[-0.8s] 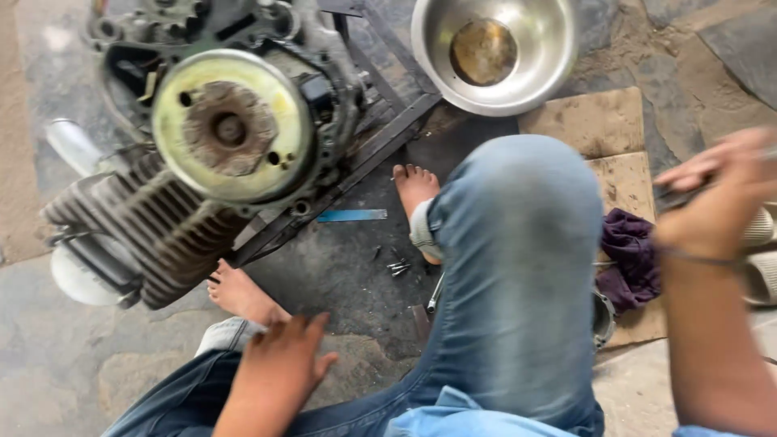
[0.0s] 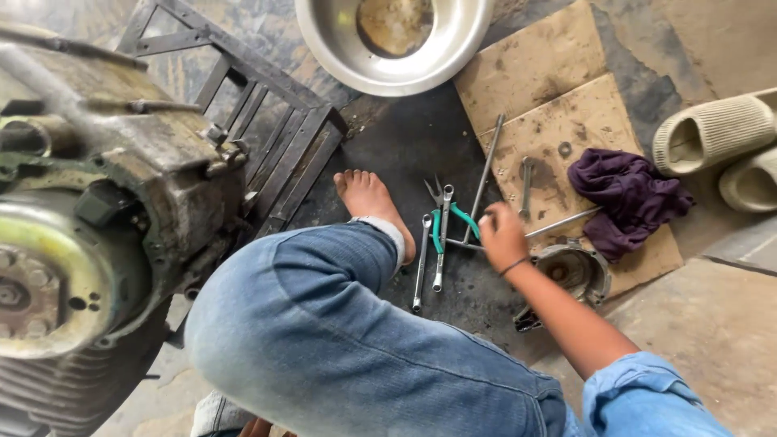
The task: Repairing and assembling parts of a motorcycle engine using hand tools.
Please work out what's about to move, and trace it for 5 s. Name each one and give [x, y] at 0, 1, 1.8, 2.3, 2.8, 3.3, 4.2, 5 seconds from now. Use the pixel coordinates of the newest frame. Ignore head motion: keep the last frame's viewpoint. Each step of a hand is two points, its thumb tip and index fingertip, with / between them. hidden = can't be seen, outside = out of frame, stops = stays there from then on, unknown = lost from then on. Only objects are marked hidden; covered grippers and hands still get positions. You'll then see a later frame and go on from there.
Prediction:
silver ring spanner: [492, 246] [495, 268] [488, 258] [489, 264] [375, 281] [365, 280] [313, 271] hidden
left hand: [370, 215]/[364, 192] [369, 232]/[352, 197] [306, 352]/[289, 326] [277, 435]/[258, 409] outside/[255, 425] outside/[242, 424] [261, 433]/[234, 389] [221, 414]/[182, 372]
right hand: [486, 220]/[492, 212] [521, 208]/[527, 207] [475, 250]/[480, 243] [483, 285]/[490, 267] [531, 267]/[528, 267] unknown

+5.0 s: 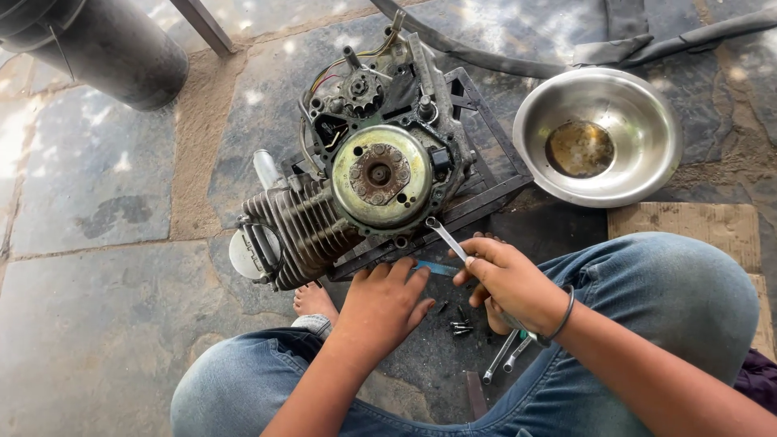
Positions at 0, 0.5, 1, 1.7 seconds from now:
left hand: [428, 308]/[422, 270] [432, 301]/[426, 260] [419, 269]/[416, 222] [421, 276]/[413, 222]
right hand: [471, 262]/[456, 254] [470, 258]/[461, 236] [481, 279]/[464, 223] [455, 277]/[439, 259]

